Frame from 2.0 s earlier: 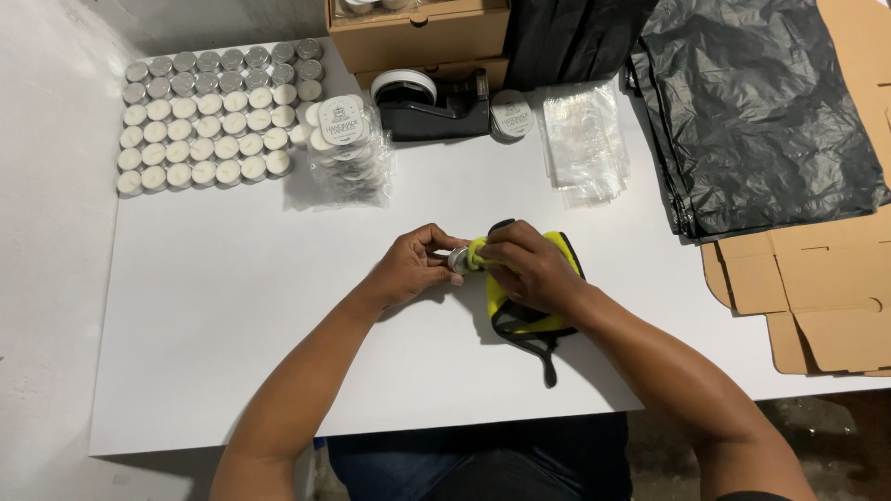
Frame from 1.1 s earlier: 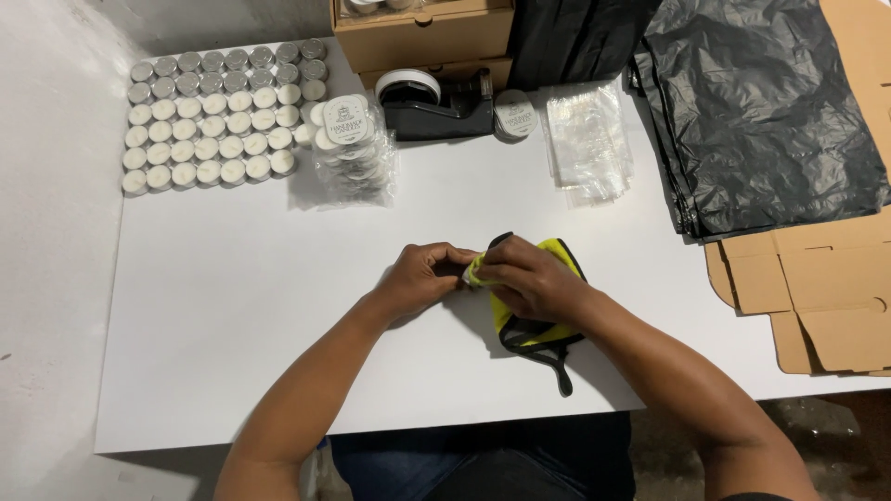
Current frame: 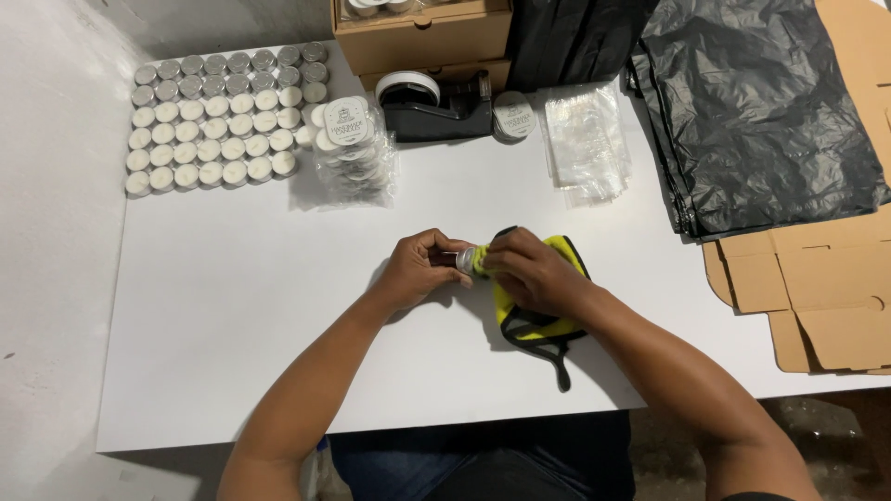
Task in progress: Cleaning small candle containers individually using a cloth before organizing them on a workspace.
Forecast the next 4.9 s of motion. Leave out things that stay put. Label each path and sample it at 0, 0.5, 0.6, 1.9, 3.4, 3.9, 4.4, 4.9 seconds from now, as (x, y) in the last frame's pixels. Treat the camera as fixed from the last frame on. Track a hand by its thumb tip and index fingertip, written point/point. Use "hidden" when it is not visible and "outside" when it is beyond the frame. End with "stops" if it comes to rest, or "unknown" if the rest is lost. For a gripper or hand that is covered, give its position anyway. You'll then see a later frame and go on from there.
yellow cloth with black trim: (540, 298) (531, 296) (532, 302) (552, 295) (575, 295) (574, 296) (575, 291) (568, 296)
white tealight candle in metal cup: (466, 260) (465, 264) (466, 266) (473, 254) (526, 163) stops
white tealight candle in metal cup: (284, 164) (284, 164) (284, 164) (284, 164) (281, 165) (297, 195) (324, 218) (403, 233)
left hand: (470, 282)/(463, 254) (471, 284)/(466, 257) (471, 283)/(467, 258) (476, 272)/(476, 240) (298, 199)/(281, 173) (314, 210)/(308, 201) (339, 228)/(331, 229) (406, 246)/(404, 230)
right hand: (495, 268)/(483, 263) (486, 270)/(474, 264) (481, 283)/(469, 278) (510, 262)/(502, 256) (523, 265)/(514, 258) (522, 258)/(520, 234) (523, 288)/(516, 257) (513, 268)/(515, 263)

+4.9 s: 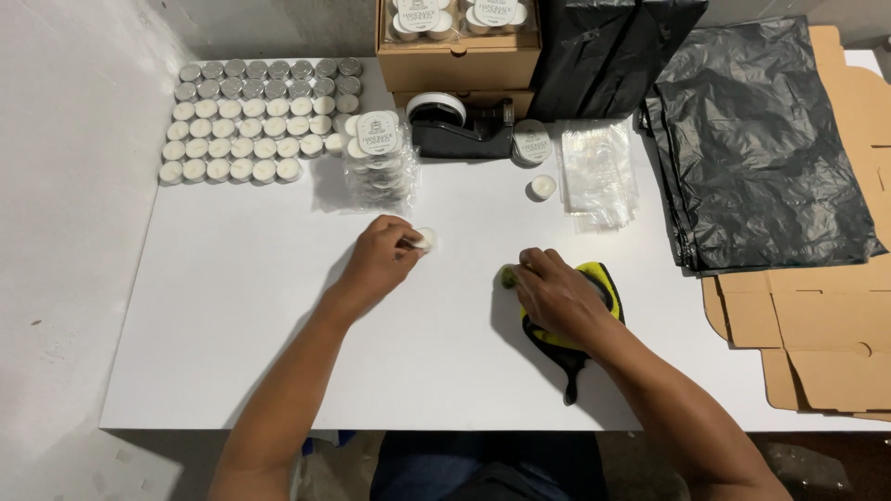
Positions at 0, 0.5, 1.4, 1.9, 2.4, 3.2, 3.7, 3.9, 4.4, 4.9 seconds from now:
yellow cloth with black trim: (571, 315) (574, 318) (538, 301) (541, 307) (540, 302) (546, 312) stops
white tealight candle in metal cup: (422, 239) (511, 235) (484, 265) (479, 263) (482, 266) (484, 276) (485, 266) stops
left hand: (420, 254)/(419, 238) (502, 263)/(510, 219) (483, 283)/(488, 256) (479, 280)/(486, 253) (481, 284)/(488, 253) (481, 289)/(490, 261) (487, 289)/(491, 256) stops
right hand: (520, 284)/(523, 279) (524, 293)/(521, 286) (499, 265)/(496, 251) (501, 288)/(488, 277) (503, 276)/(494, 264) (504, 294)/(489, 283) (509, 281)/(496, 265) (506, 282)/(494, 267) (504, 291)/(491, 275) (507, 284)/(494, 268)

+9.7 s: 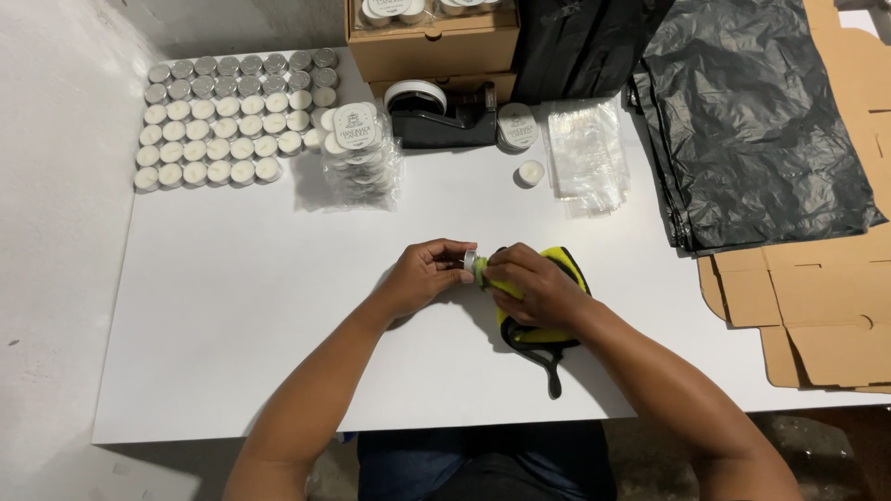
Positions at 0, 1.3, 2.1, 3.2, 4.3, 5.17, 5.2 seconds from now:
right hand: (493, 287)/(486, 275) (490, 280)/(486, 269) (491, 267)/(489, 254) (492, 274)/(490, 260) (493, 266)/(487, 252) (494, 264)/(490, 249) (495, 261)/(491, 246)

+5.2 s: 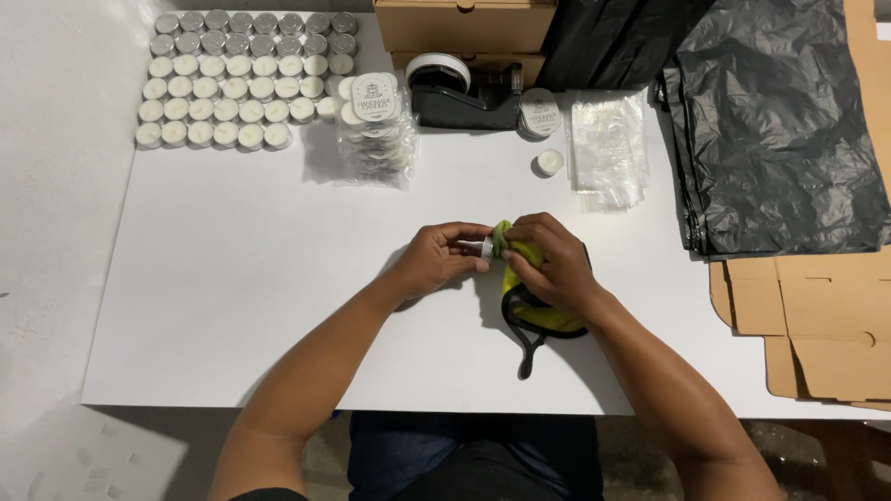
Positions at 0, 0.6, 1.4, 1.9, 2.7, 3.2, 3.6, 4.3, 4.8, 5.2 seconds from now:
right hand: (508, 250)/(505, 234) (503, 254)/(501, 238) (497, 270)/(494, 257) (502, 256)/(498, 242) (508, 256)/(504, 244) (503, 267)/(498, 254) (506, 253)/(503, 241) (504, 261)/(500, 246) (510, 250)/(505, 236) (507, 260)/(502, 244)

